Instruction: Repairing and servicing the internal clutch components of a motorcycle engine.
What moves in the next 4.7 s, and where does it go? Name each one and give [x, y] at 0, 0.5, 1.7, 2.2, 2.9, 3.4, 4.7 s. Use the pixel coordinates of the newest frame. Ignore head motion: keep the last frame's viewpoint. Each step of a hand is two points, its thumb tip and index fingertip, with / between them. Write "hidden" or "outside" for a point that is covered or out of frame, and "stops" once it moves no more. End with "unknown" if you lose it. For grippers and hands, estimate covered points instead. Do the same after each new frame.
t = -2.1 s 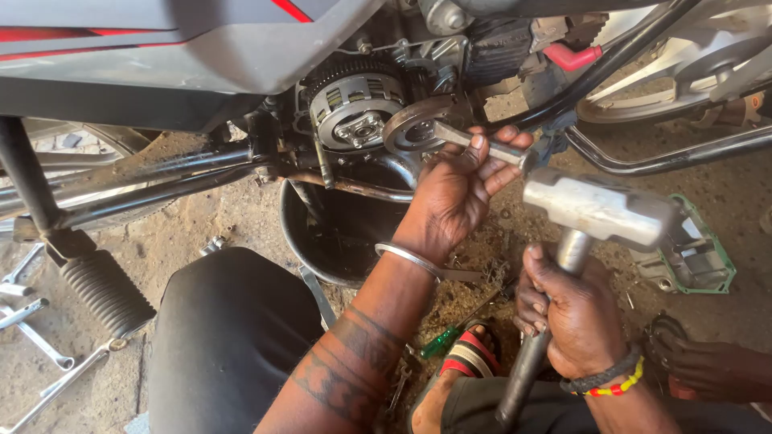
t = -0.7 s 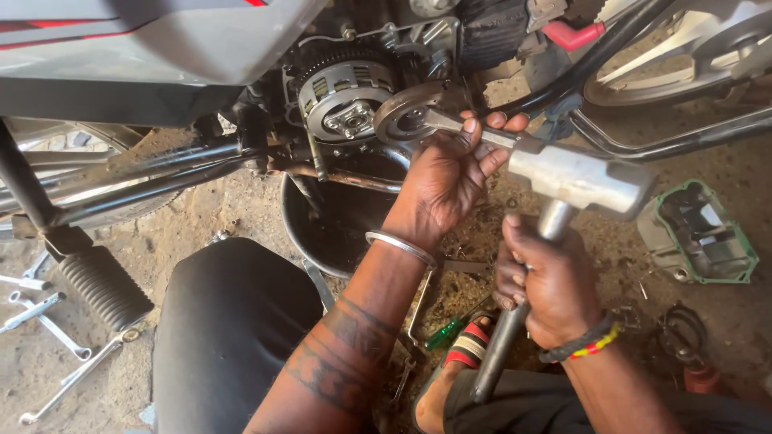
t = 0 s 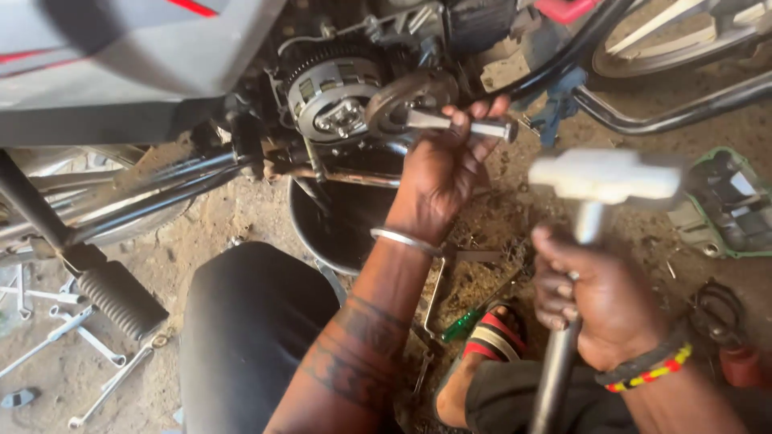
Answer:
steel hammer: [587, 227] [596, 214] [583, 203] [596, 196] [672, 192] [587, 218] [627, 277]
steel chisel: [461, 125] [474, 121] [458, 121] [476, 122] [489, 130] [477, 129] [468, 131]
left hand: [461, 111]/[456, 112] [474, 110]/[477, 106] [452, 107]/[465, 112] [477, 107]/[481, 109] [491, 116]/[490, 119] [481, 115]/[475, 117] [477, 119]/[462, 121]
right hand: [543, 236]/[552, 252] [556, 219]/[572, 249] [542, 223]/[557, 247] [561, 212]/[566, 233] [564, 247]/[559, 253] [552, 225]/[565, 250] [585, 218]/[608, 242]

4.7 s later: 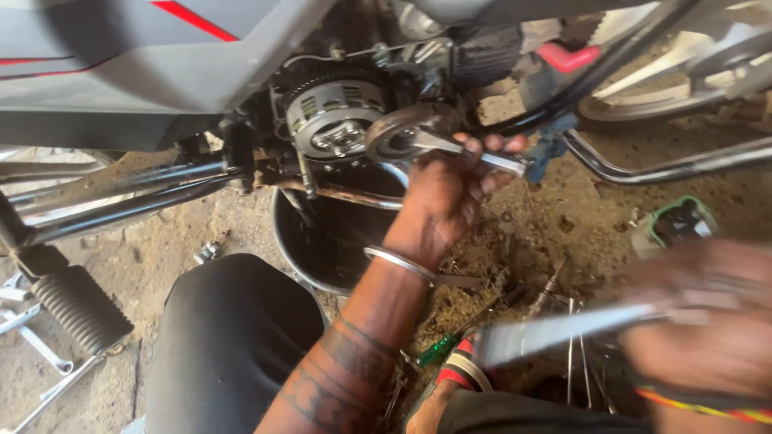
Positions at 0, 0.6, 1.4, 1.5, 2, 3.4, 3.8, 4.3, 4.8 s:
steel hammer: [639, 313] [646, 248] [492, 282] [508, 274] [558, 263] [580, 332] stops
steel chisel: [470, 152] [480, 194] [416, 285] [411, 293] [389, 324] stops
small wad of dirty cotton rag: hidden hidden hidden hidden hidden [513, 196] [566, 224] [565, 230] [588, 219]
left hand: [480, 141]/[465, 141] [500, 220]/[497, 220] [392, 323]/[381, 319] [394, 321]/[382, 320] [500, 311]/[480, 294] [468, 174]/[441, 144] [492, 279]/[471, 216] [484, 205]/[510, 204] [529, 177]/[490, 176]
right hand: [578, 247]/[598, 272] [610, 256]/[628, 278] [478, 289]/[503, 278] [492, 280]/[519, 276] [520, 270]/[538, 264] [495, 219]/[522, 213] [551, 243]/[547, 234] [548, 250]/[548, 247] [551, 239]/[547, 231]

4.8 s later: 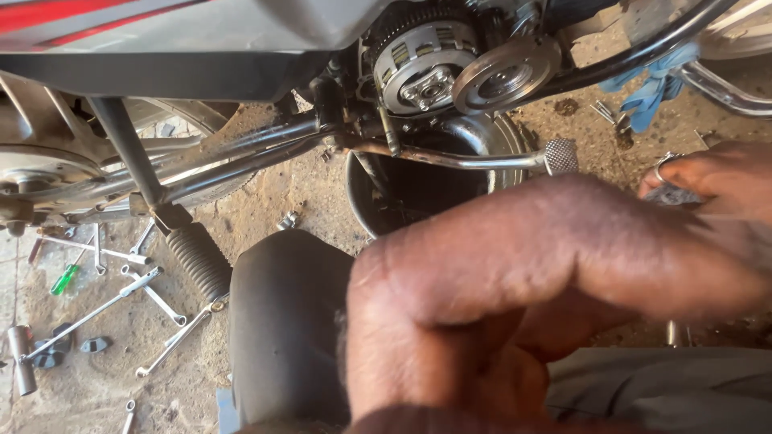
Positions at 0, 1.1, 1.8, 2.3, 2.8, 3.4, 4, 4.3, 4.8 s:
round metal cover plate: [727, 317] [727, 317] [727, 317] [682, 287] [644, 262] [607, 234] [377, 145] [421, 144] [456, 130]
small wad of dirty cotton rag: [673, 197] [495, 198] [490, 314] stops
left hand: [636, 154]/[581, 154] [484, 187]/[503, 178] [523, 182]/[522, 160] [514, 204]/[510, 181] [512, 198]/[512, 189] [533, 232]/[528, 199] [495, 165]/[515, 167] [504, 173]/[512, 167] [457, 142]/[470, 131]
right hand: [632, 221]/[626, 213] [535, 215]/[526, 155] [532, 285]/[538, 284] [631, 307]/[647, 305] [605, 300]/[633, 316] [628, 245]/[625, 231] [546, 134]/[549, 109] [538, 124]/[537, 99] [523, 121]/[518, 109]

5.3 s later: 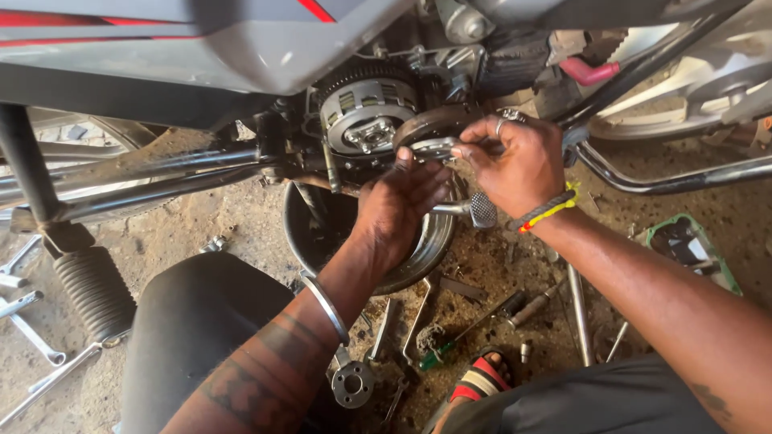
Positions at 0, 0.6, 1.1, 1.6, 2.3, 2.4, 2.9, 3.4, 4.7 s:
round metal cover plate: [434, 148] [440, 143] [446, 142] [447, 142] [462, 137] [465, 138] [466, 138] [466, 140] [471, 142]
left hand: [404, 151]/[429, 161] [409, 148]/[426, 160] [410, 145]/[431, 156] [411, 145]/[428, 155] [415, 145]/[426, 153] [417, 144]/[424, 151] [415, 144]/[423, 154] [415, 144]/[422, 153] [429, 150]/[414, 144]
right hand: [457, 147]/[465, 138] [464, 134]/[476, 137] [466, 134]/[478, 135] [467, 132]/[479, 134] [470, 126]/[480, 128] [473, 126]/[482, 128] [477, 129]/[486, 128] [478, 129]/[485, 130] [470, 140]/[491, 103]

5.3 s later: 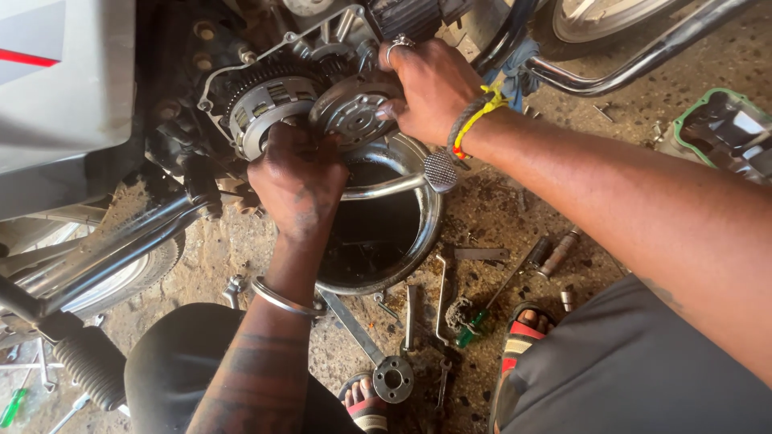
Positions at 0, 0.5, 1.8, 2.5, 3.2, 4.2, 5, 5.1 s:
round metal cover plate: [359, 116] [355, 119] [356, 122] [352, 122] [355, 118] [344, 119] stops
left hand: [327, 136]/[309, 140] [337, 131]/[310, 146] [299, 109]/[286, 137] [323, 134]/[301, 137] [310, 129]/[299, 137] [320, 146]/[318, 147] [393, 195]/[405, 198] [392, 190]/[403, 192]
right hand: [383, 110]/[387, 73] [369, 115]/[396, 72] [455, 247]/[464, 233] [451, 248]/[450, 243] [495, 238]/[500, 247] [496, 211]/[486, 208] [410, 194]/[397, 187] [413, 189]/[405, 173]

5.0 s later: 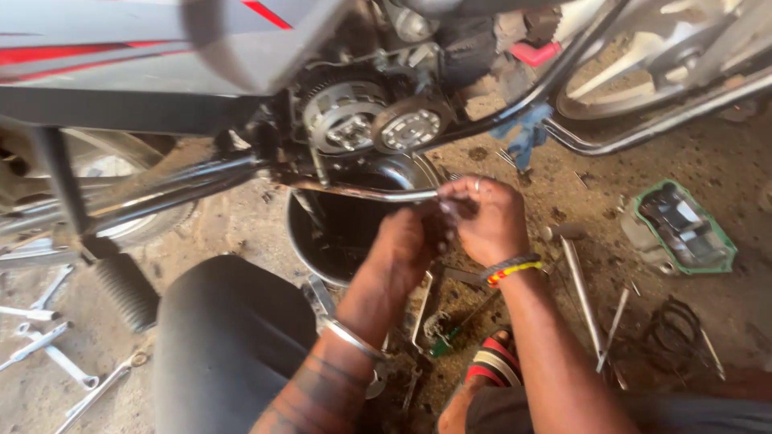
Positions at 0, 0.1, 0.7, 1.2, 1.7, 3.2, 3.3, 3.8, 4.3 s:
metal impact screwdriver: [537, 287] [537, 287] [537, 287] [537, 287] [541, 284] [486, 220] [470, 224] [455, 224] [480, 217]
left hand: [431, 206]/[442, 210] [435, 201]/[444, 204] [408, 179]/[404, 187] [429, 203]/[425, 210] [423, 201]/[424, 207] [435, 166]/[439, 169] [430, 161]/[433, 160] [408, 133]/[418, 132] [424, 127]/[433, 131]
right hand: [448, 208]/[439, 199] [452, 204]/[449, 189] [500, 222]/[507, 196] [439, 335]/[439, 337] [538, 298]/[548, 301] [473, 262]/[478, 237] [465, 265]/[477, 224] [473, 289]/[482, 241] [481, 282]/[494, 236]

